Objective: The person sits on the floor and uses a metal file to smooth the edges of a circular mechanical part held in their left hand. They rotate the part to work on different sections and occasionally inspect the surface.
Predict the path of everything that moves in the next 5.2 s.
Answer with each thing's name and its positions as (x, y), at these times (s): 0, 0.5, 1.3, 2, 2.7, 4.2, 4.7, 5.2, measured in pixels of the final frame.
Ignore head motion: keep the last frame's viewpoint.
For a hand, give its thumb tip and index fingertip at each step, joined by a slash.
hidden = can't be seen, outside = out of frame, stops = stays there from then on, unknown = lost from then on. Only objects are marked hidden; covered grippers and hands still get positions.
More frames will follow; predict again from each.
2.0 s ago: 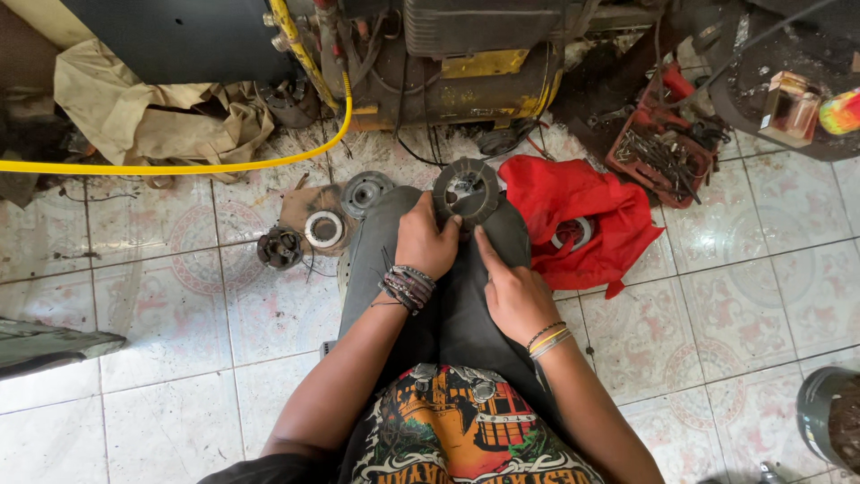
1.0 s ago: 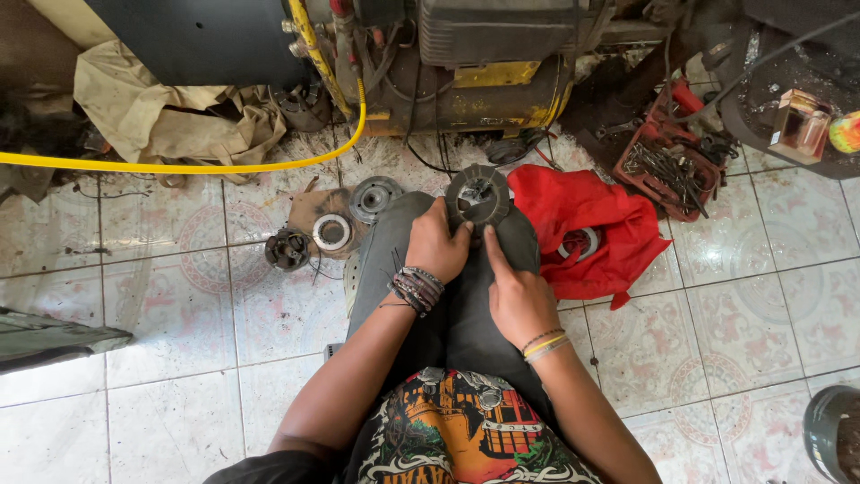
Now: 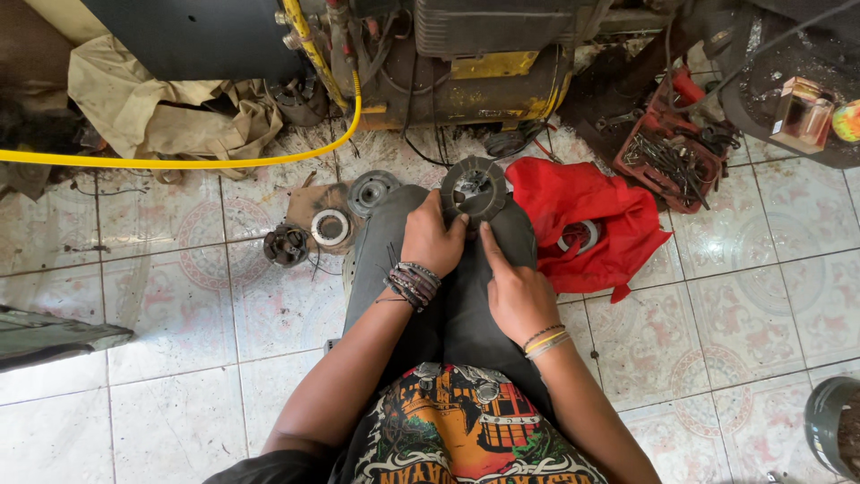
grey ring-shaped clutch plate: (473, 190) (474, 189) (469, 186) (460, 165) (406, 166) (422, 99) stops
thin metal hacksaw blade: hidden hidden hidden (522, 244) (528, 211) (490, 144) (481, 152) (481, 153)
left hand: (465, 218)/(448, 199) (465, 217)/(448, 202) (461, 214)/(445, 195) (455, 199)/(449, 177) (404, 193)/(401, 177) (422, 125)/(419, 114) stops
right hand: (499, 282)/(482, 226) (498, 273)/(482, 215) (503, 276)/(487, 227) (503, 186)/(496, 191) (499, 163)/(479, 185) (489, 148)/(490, 152) (474, 153)/(475, 162) (475, 153)/(476, 160)

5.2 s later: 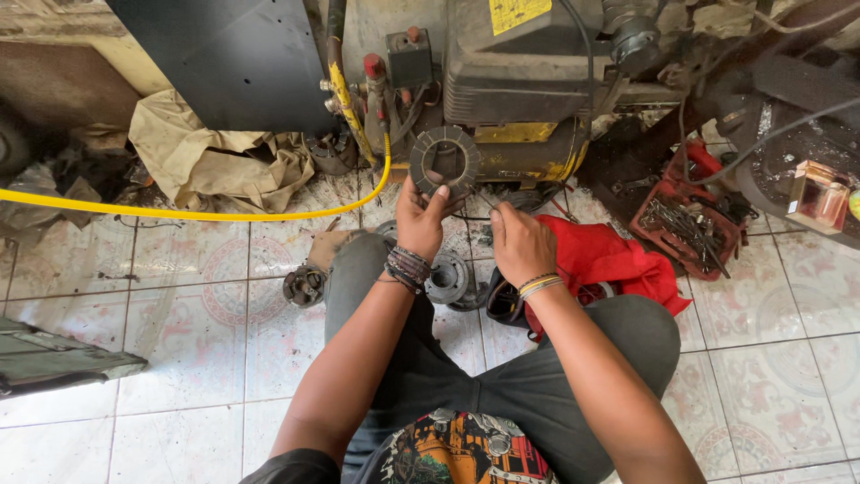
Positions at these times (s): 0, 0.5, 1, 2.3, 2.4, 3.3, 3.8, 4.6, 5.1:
grey ring-shaped clutch plate: (445, 161) (449, 165) (449, 164) (441, 164) (450, 167) (450, 166) (444, 163) (451, 165) (427, 159)
thin metal hacksaw blade: (500, 215) (498, 214) (498, 212) (498, 216) (498, 215) (503, 220) (503, 238) (499, 223) (511, 218)
right hand: (495, 215)/(495, 221) (494, 214)/(494, 217) (490, 211)/(488, 212) (491, 214)/(491, 215) (492, 214)/(490, 216) (495, 212)/(491, 212) (492, 218)/(474, 229) (489, 215)/(487, 221) (503, 212)/(501, 216)

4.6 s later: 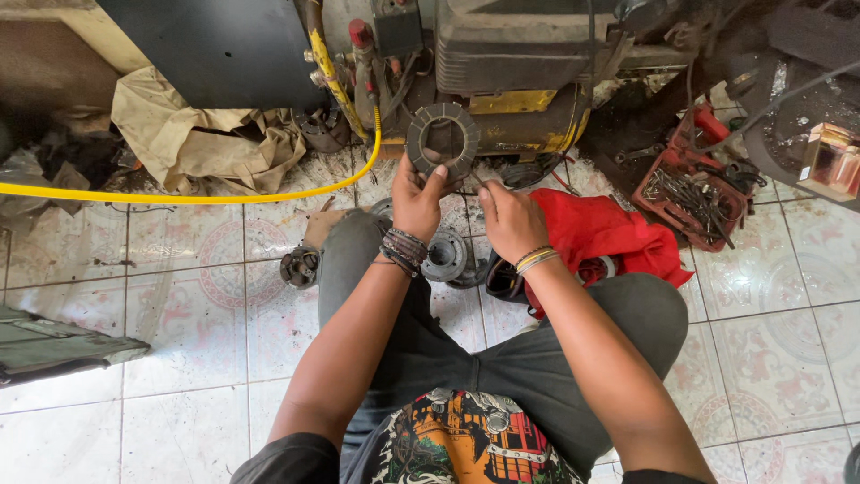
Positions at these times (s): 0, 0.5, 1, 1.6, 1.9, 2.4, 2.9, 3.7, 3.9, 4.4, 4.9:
grey ring-shaped clutch plate: (442, 138) (416, 133) (453, 144) (469, 203) (477, 197) (480, 204) (470, 184) (459, 181) (461, 181) stops
thin metal hacksaw blade: (494, 199) (507, 194) (516, 208) (519, 207) (531, 216) (582, 158) (569, 146) (458, 188) stops
left hand: (440, 165)/(434, 153) (419, 158)/(415, 150) (451, 168)/(445, 155) (476, 184)/(464, 148) (456, 172)/(466, 166) (464, 183)/(476, 190) (444, 168)/(456, 167) (435, 164)/(447, 159) (437, 164)/(450, 159) (441, 167)/(454, 162) (443, 170)/(455, 167)
right hand: (483, 190)/(481, 197) (498, 187)/(496, 191) (487, 187)/(485, 183) (505, 197)/(504, 209) (498, 187)/(499, 187) (563, 153)/(553, 174) (568, 162)/(542, 174) (477, 204)/(470, 157) (474, 208)/(466, 163) (479, 206)/(470, 159) (482, 208)/(472, 158)

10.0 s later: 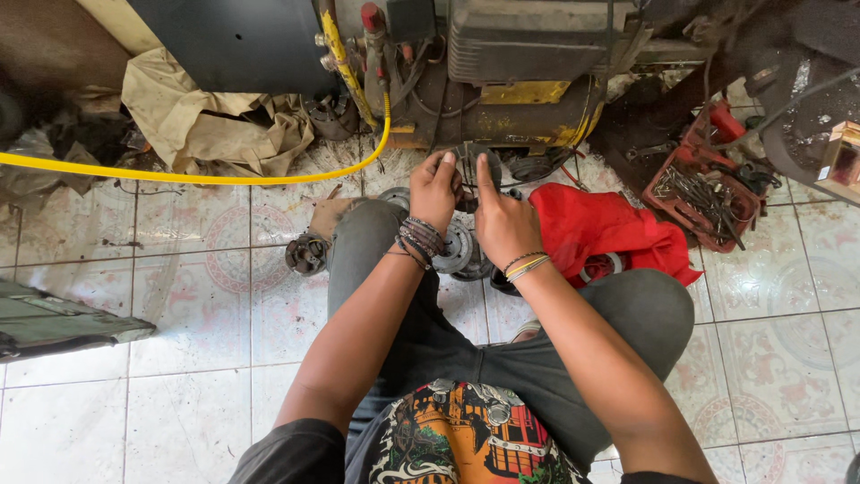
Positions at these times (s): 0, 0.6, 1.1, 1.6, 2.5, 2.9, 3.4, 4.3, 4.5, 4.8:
grey ring-shaped clutch plate: (470, 176) (472, 178) (473, 179) (470, 178) (471, 181) (477, 184) (479, 195) (491, 191) (492, 193) (499, 184)
thin metal hacksaw blade: (472, 181) (475, 182) (475, 183) (471, 183) (474, 182) (524, 216) (525, 219) (541, 221) (544, 221) (549, 218)
left hand: (448, 155)/(459, 154) (451, 159)/(462, 158) (454, 158)/(467, 160) (449, 155)/(462, 155) (453, 160)/(463, 160) (460, 159)/(475, 163) (481, 164)/(472, 179) (479, 169)/(474, 180) (427, 141)/(459, 163) (455, 152)/(469, 167)
right hand: (487, 206)/(480, 154) (487, 206)/(483, 155) (489, 208)/(483, 157) (487, 210)/(480, 159) (488, 203)/(483, 152) (518, 172)/(526, 129) (497, 183)/(496, 186) (514, 169)/(513, 181) (517, 166)/(515, 180) (525, 158)/(521, 172)

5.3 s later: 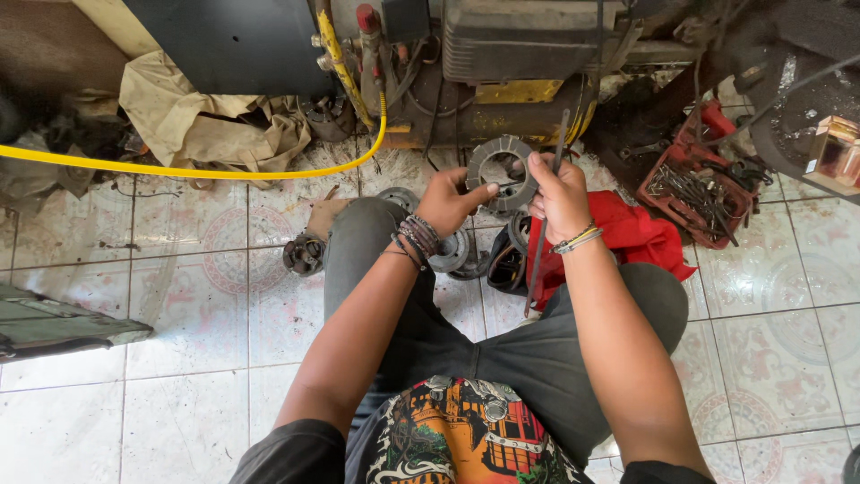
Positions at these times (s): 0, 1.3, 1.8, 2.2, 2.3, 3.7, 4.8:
grey ring-shaped clutch plate: (503, 172) (510, 162) (491, 143) (457, 113) stops
thin metal hacksaw blade: (547, 214) (549, 212) (544, 212) (503, 191) (498, 188) (491, 190) (483, 190)
left hand: (494, 181)/(483, 196) (494, 186)/(493, 187) (475, 166)/(480, 172) (453, 148)/(460, 147) (451, 150)/(456, 146) (450, 153)/(455, 150) (450, 149)/(460, 154)
right hand: (530, 153)/(520, 164) (539, 150)/(526, 161) (562, 143)/(535, 142) (494, 182)/(486, 180) (487, 184)/(483, 185) (484, 185)/(478, 184) (479, 186)/(472, 193)

